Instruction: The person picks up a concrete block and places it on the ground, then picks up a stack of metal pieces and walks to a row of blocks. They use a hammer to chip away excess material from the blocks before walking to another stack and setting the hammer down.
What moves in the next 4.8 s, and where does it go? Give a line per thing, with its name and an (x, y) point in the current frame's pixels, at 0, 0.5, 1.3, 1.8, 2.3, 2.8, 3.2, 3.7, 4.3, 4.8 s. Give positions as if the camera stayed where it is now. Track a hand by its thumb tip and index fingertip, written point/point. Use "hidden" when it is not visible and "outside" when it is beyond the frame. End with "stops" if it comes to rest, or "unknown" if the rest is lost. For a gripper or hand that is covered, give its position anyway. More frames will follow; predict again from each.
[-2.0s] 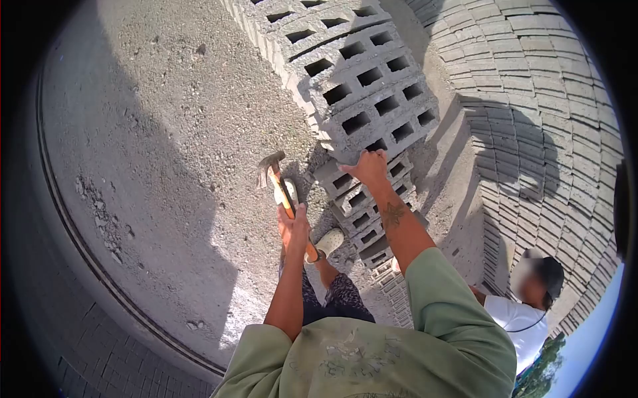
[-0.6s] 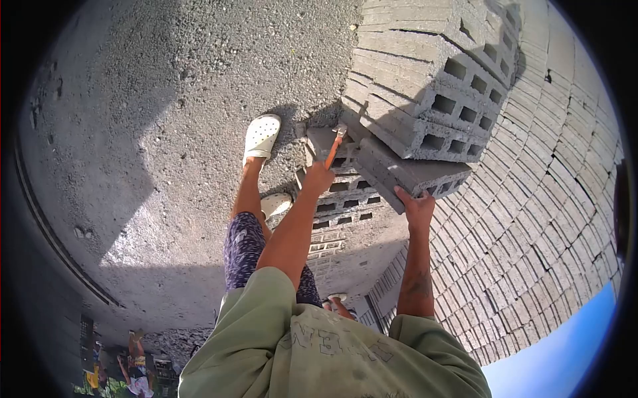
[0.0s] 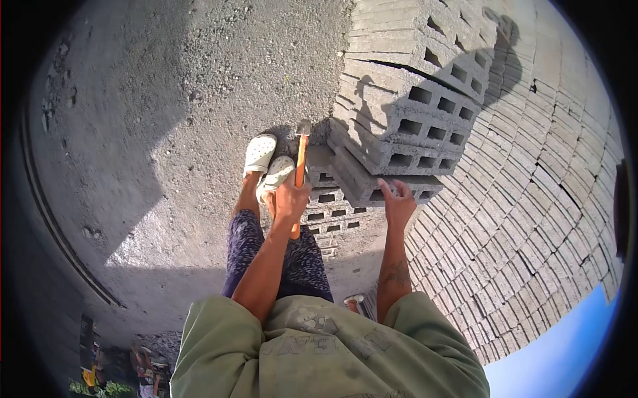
claw hammer with orange handle: (301, 161) (270, 124) (326, 141) (327, 116) (542, 141) (429, 100) (348, 103) (323, 110) (302, 91) (297, 62)
gray hollow concrete block: (414, 160) (415, 161) (410, 169) (400, 167) (400, 167) (400, 167) (400, 167) hidden hidden hidden
gray hollow concrete block: (427, 131) (427, 131) (427, 131) (424, 133) (437, 139) (399, 171) stops
gray hollow concrete block: (437, 101) (437, 101) (437, 101) (437, 101) (437, 101) (435, 135) (442, 144) (424, 130) (429, 123) (429, 107)
gray hollow concrete block: (451, 70) (451, 70) (451, 70) (451, 70) (451, 70) (451, 70) (451, 70) (451, 70) (451, 70) (437, 100)
left hand: (308, 185)/(301, 175) (300, 152)/(293, 150) (321, 163)/(314, 159) (335, 151)/(328, 143) (504, 134)/(511, 119) (404, 97)/(409, 90) (343, 138)/(339, 133) (315, 136)/(311, 130) (305, 125)/(300, 119) (302, 92)/(295, 90)
right hand: (375, 181)/(387, 188) (372, 155)/(386, 164) (389, 166)/(394, 167) (378, 125)/(395, 130) (397, 118)/(405, 115) (398, 134)/(400, 136) (399, 145)/(408, 150) (403, 146)/(414, 154) (412, 142)/(423, 148) (394, 92)/(413, 106)

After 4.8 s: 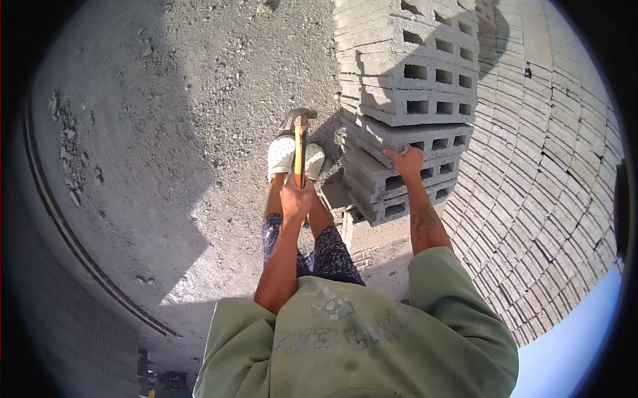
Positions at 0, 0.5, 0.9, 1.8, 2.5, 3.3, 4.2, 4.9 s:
claw hammer with orange handle: (299, 155) (313, 157) (289, 135) (268, 148) (290, 107) (319, 89) (404, 39) (337, 80)
gray hollow concrete block: (427, 142) (423, 147) (409, 158) (409, 158) (409, 158) (409, 158) (409, 158) hidden
gray hollow concrete block: (432, 107) (432, 107) (431, 108) (426, 118) (427, 119) (423, 134) (423, 134) hidden
gray hollow concrete block: (436, 76) (436, 76) (436, 76) (436, 76) (436, 76) (435, 78) (426, 120) (426, 120)
gray hollow concrete block: hidden hidden (436, 45) (436, 45) (436, 45) (436, 45) (464, 93) (428, 54)
left hand: (309, 183)/(304, 181) (317, 182)/(310, 177) (299, 165)/(295, 165) (292, 175)/(288, 175) (312, 137)/(307, 134) (338, 120)/(328, 123) (382, 42)/(380, 37) (329, 101)/(327, 99)
right hand: (385, 153)/(404, 158) (399, 164)/(412, 160) (385, 107)/(404, 114) (400, 128)/(418, 134) (414, 129)/(425, 132) (386, 70)/(405, 74) (399, 81)/(399, 84) (403, 88)/(421, 96)

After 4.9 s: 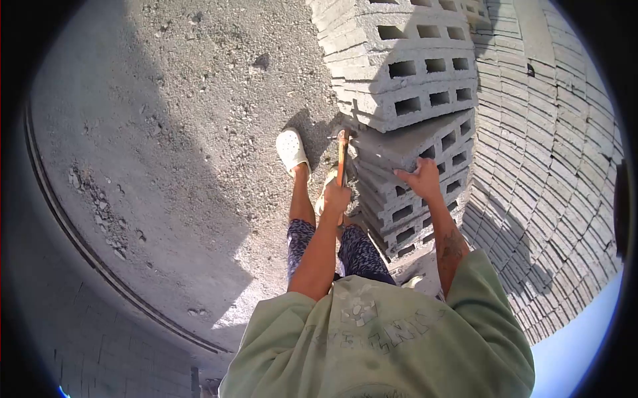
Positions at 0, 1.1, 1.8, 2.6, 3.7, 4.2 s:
claw hammer with orange handle: (342, 159) hidden (229, 170) (293, 139) (297, 92) (311, 119)
gray hollow concrete block: (419, 144) (532, 238) hidden hidden hidden hidden
gray hollow concrete block: (427, 67) (439, 99) (427, 109) (428, 111) (443, 110) hidden
gray hollow concrete block: hidden (429, 66) (429, 66) (429, 66) (445, 71) (420, 73)
left hand: (338, 183)/(336, 180) (566, 146)/(575, 146) (299, 165)/(296, 166) (310, 166)/(306, 168) (322, 140)/(312, 130) (316, 145)/(312, 144)
right hand: (399, 173)/(416, 174) (385, 120)/(390, 120) (407, 137)/(422, 137) (405, 131)/(421, 131) (402, 95)/(409, 96) (404, 94)/(424, 97)

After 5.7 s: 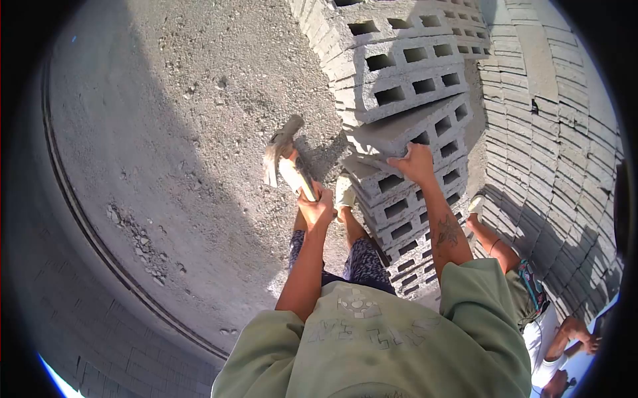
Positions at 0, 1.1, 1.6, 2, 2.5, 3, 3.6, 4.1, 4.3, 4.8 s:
claw hammer with orange handle: (297, 174) (362, 85) (323, 127) (278, 94) (359, 49) (227, 102) (210, 35) (309, 11) (180, 33) (240, 60)
gray hollow concrete block: hidden hidden hidden (397, 25) (397, 25) (397, 25) (398, 26) (400, 32) (391, 35) (380, 37)
left hand: (323, 192)/(320, 192) (334, 103)/(331, 96) (321, 151)/(318, 151) (291, 133)/(287, 132) (329, 64)/(328, 56) (277, 107)/(276, 111) (248, 53)/(243, 51) (287, 35)/(283, 33) (223, 48)/(218, 51) (258, 77)/(255, 79)
right hand: (391, 161)/(406, 158) (379, 114)/(380, 113) (383, 123)/(401, 119) (354, 72)/(374, 73) (366, 83)/(371, 83) (380, 79)/(398, 81) (337, 32)/(360, 28) (348, 48)/(356, 47) (352, 42)/(372, 42) (350, 38)/(378, 39)

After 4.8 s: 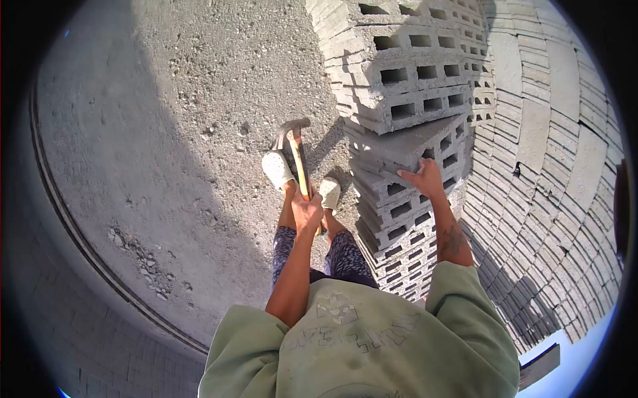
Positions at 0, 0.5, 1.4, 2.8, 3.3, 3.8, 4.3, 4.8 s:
claw hammer with orange handle: (300, 165) (279, 163) (330, 114) (331, 61) (304, 81) outside (224, 47) (303, 62)
gray hollow concrete block: hidden (422, 73) (422, 73) (450, 74) (407, 53) (463, 31) hidden hidden
gray hollow concrete block: hidden hidden hidden (415, 43) (415, 43) (419, 44) (402, 46) (400, 47)
left hand: (320, 192)/(316, 192) (296, 180)/(294, 184) (334, 148)/(331, 144) (323, 89)/(319, 86) (306, 106)/(299, 112) outside (285, 62)/(282, 62) (303, 84)/(298, 87)
right hand: (401, 174)/(419, 174) (405, 159)/(420, 154) (390, 135)/(398, 134) (382, 96)/(388, 97) (384, 94)/(403, 95) (358, 47)/(377, 50) (379, 54)/(396, 57) (377, 56)/(397, 58)

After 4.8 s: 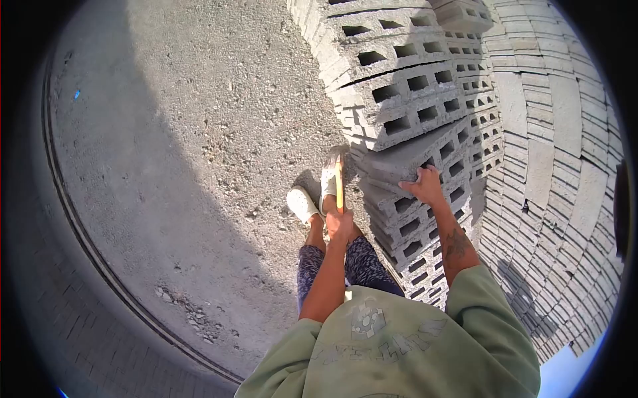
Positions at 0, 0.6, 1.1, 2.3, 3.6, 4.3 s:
claw hammer with orange handle: (340, 185) (315, 142) (372, 111) (224, 157) (179, 117) (266, 136)
gray hollow concrete block: hidden (411, 88) (411, 88) (411, 88) (389, 87) (374, 72)
left hand: (343, 209)/(339, 209) (332, 182)/(329, 181) (347, 124)/(345, 118) (273, 162)/(268, 164) (223, 120)/(216, 121) (282, 158)/(277, 158)
right hand: (401, 186)/(417, 182) (369, 139)/(383, 137) (379, 139)/(387, 138) (395, 145)/(416, 146) (352, 113)/(374, 109) (360, 93)/(380, 93)

